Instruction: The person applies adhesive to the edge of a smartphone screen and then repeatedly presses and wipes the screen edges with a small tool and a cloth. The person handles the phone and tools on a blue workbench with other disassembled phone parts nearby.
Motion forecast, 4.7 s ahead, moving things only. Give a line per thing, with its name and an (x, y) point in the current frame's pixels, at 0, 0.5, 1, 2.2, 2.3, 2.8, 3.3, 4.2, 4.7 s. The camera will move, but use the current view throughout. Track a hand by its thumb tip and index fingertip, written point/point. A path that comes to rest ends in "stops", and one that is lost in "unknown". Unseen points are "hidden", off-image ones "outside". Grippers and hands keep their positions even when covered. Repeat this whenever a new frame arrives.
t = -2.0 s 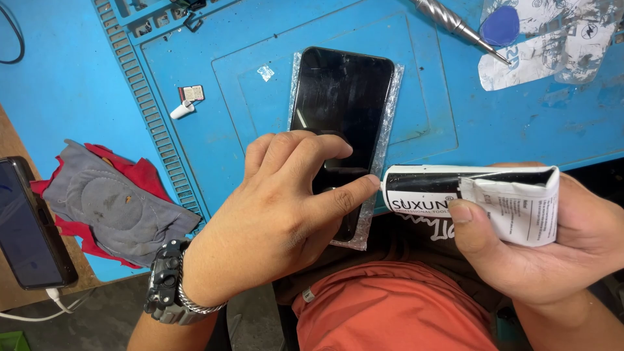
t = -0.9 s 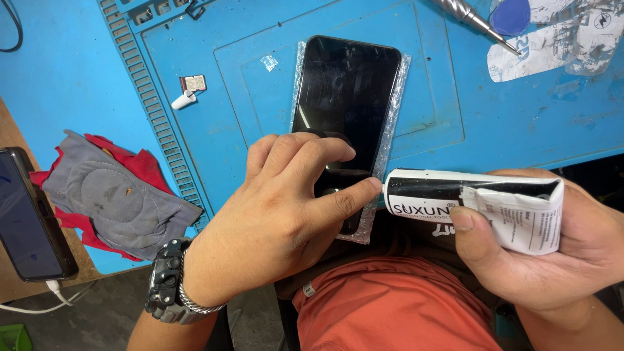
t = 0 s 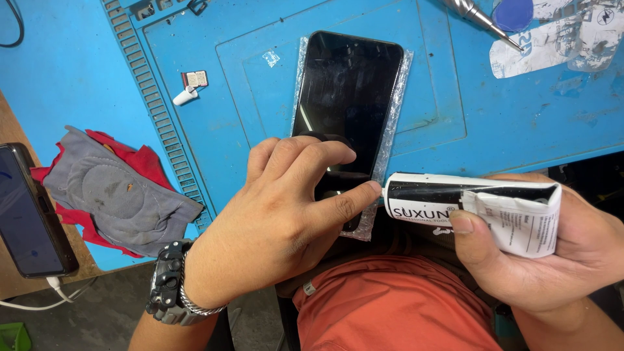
black and white SUXUN glue tube: (473, 210) (470, 211) (467, 212) (462, 220) (461, 220) (462, 223) (461, 225) (467, 231) (469, 237)
left hand: (345, 209)/(378, 187) (342, 211)/(374, 189) (340, 210)/(374, 189) (342, 214)/(372, 200) (343, 216)/(373, 199) (341, 215)/(370, 200) (339, 212)/(370, 202) (331, 217)/(365, 210) (332, 218)/(363, 215)
right hand: (460, 209)/(485, 191) (459, 213)/(488, 188) (454, 214)/(487, 185) (446, 219)/(478, 192) (448, 222)/(478, 191) (445, 224)/(475, 197) (445, 226)/(476, 199) (451, 240)/(463, 204) (446, 242)/(458, 209)

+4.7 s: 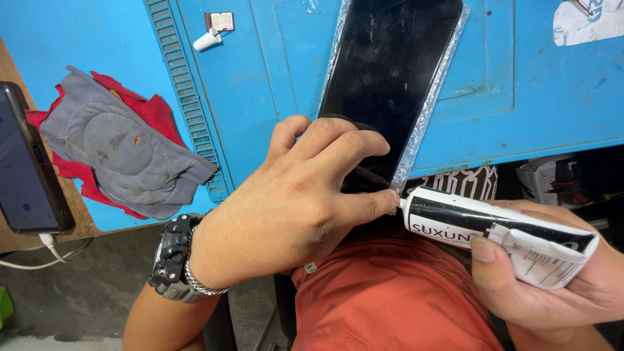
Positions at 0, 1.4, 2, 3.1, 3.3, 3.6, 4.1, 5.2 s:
black-screen smartphone with blue back: (384, 90) (384, 90) (384, 90) (384, 90) (384, 90) (384, 90) (384, 90) (343, 154)
black and white SUXUN glue tube: (499, 233) (509, 268) (612, 259) (577, 136) (557, 128) (539, 118) (549, 142) (583, 106)
small white glue cap: (207, 41) (207, 41) (207, 41) (221, 94) (223, 102) (340, 145) (433, 170) (257, 85)
left hand: (360, 203)/(394, 202) (351, 179)/(382, 190) (341, 180)/(366, 165) (215, 103)/(207, 103) (222, 119)/(210, 112) (340, 182)/(345, 164) (453, 224)/(440, 202) (357, 178)/(297, 146)
right hand: (474, 236)/(488, 203) (483, 283)/(515, 242) outside/(592, 223) (575, 172)/(606, 119) (561, 159)/(579, 109) (550, 143)/(557, 93) (566, 171)/(552, 112) (568, 108)/outside

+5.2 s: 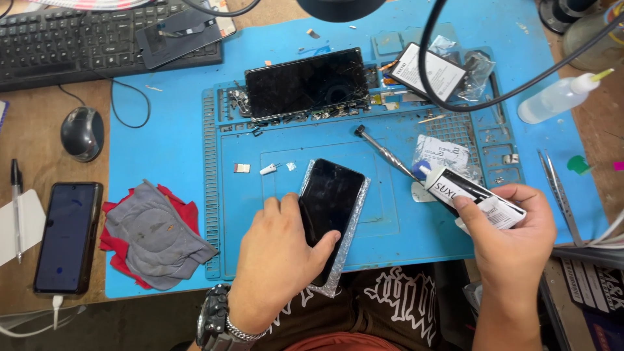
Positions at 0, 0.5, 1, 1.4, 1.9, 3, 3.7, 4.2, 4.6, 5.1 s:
black-screen smartphone with blue back: (327, 219) (322, 221) (331, 214) (331, 243) (327, 253) (330, 234) (333, 228) (336, 227) (337, 224) (353, 248)
black and white SUXUN glue tube: (471, 199) (481, 189) (495, 192) stops
left hand: (335, 234)/(295, 209) (329, 230)/(295, 206) (328, 228)/(316, 205) (333, 262)/(338, 248) (327, 258)/(330, 255) (287, 221)/(304, 203) (304, 223)/(314, 205) (311, 217)/(305, 191) (311, 214)/(301, 185) (352, 242)/(346, 225)
right hand: (461, 198)/(494, 195) (473, 195)/(530, 185) (343, 277)/(343, 240) (359, 289)/(361, 275) (361, 288)/(364, 268) (351, 269)/(358, 271) (357, 252)/(358, 247) (369, 244)/(381, 261) (371, 243)/(385, 260) (368, 275)/(359, 250)

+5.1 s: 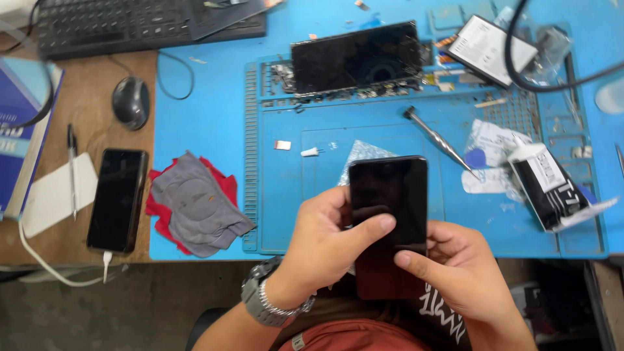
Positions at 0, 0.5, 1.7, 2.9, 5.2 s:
black-screen smartphone with blue back: (390, 226) (424, 191) (435, 176) (430, 198) hidden
left hand: (389, 220)/(382, 203) (273, 270)/(284, 226) (242, 240)/(219, 243) (222, 250)/(222, 244) (222, 249)/(224, 246)
right hand: (400, 257)/(391, 231) (419, 241)/(422, 195) (439, 208)/(442, 155) (439, 208)/(428, 162) unknown

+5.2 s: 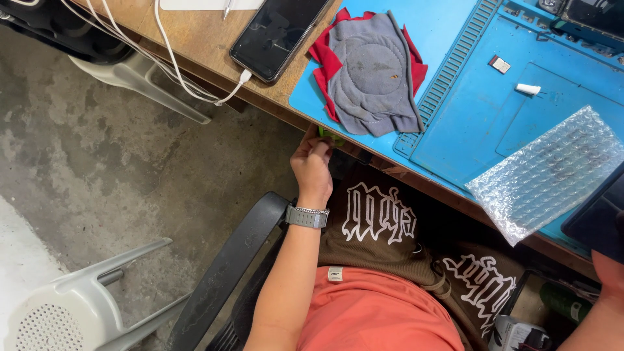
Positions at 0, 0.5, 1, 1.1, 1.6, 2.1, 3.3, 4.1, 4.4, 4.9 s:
black-screen smartphone with blue back: hidden hidden (606, 211) outside outside (502, 243) (468, 247) (497, 247) stops
small strip of clear tape: hidden hidden hidden hidden hidden hidden (589, 258) (510, 286) (505, 284) (509, 288)
left hand: (329, 143)/(334, 142) (331, 136)/(328, 149) (326, 144)/(319, 151) (329, 142)/(326, 148) (324, 162)/(326, 161) (507, 277)/(501, 219) (483, 270)/(472, 259) (520, 279)/(504, 238) (522, 281)/(500, 238) (525, 283)/(502, 235)

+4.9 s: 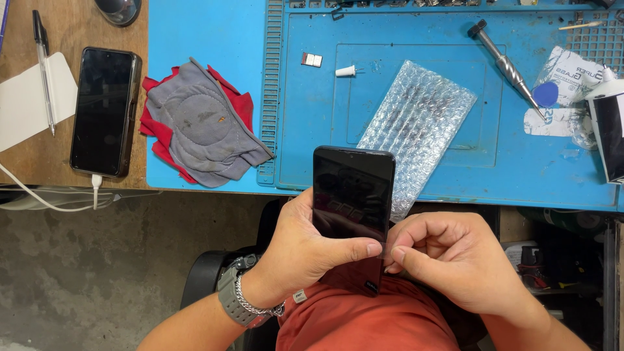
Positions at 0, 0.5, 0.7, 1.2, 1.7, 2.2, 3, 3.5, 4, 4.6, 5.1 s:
black-screen smartphone with blue back: (351, 220) (352, 222) (356, 223) (356, 219) (352, 219) (355, 221) (351, 247) (350, 260) (333, 307) (348, 300) (347, 297)
small strip of clear tape: (385, 252) (385, 254) (386, 253) (392, 241) (392, 244) (393, 243) (391, 277) (387, 292) (397, 283) (394, 300) (389, 298)
left hand: (379, 247)/(361, 203) (379, 248)/(363, 205) (373, 243)/(363, 209) (368, 235)/(362, 201) (364, 238)/(357, 204) (366, 240)/(359, 203) (352, 260)/(358, 223) (354, 275)/(347, 285) (347, 306)/(373, 294) (344, 333)/(376, 328) (344, 329)/(376, 326)
right hand: (394, 251)/(395, 261) (396, 253)/(402, 264) (396, 251)/(406, 264) (391, 239)/(412, 247) (392, 249)/(411, 245) (392, 240)/(409, 244) (400, 263)/(405, 281) (391, 274)/(397, 287) (427, 292)/(432, 270) (402, 319)/(402, 298) (397, 325)/(396, 302)

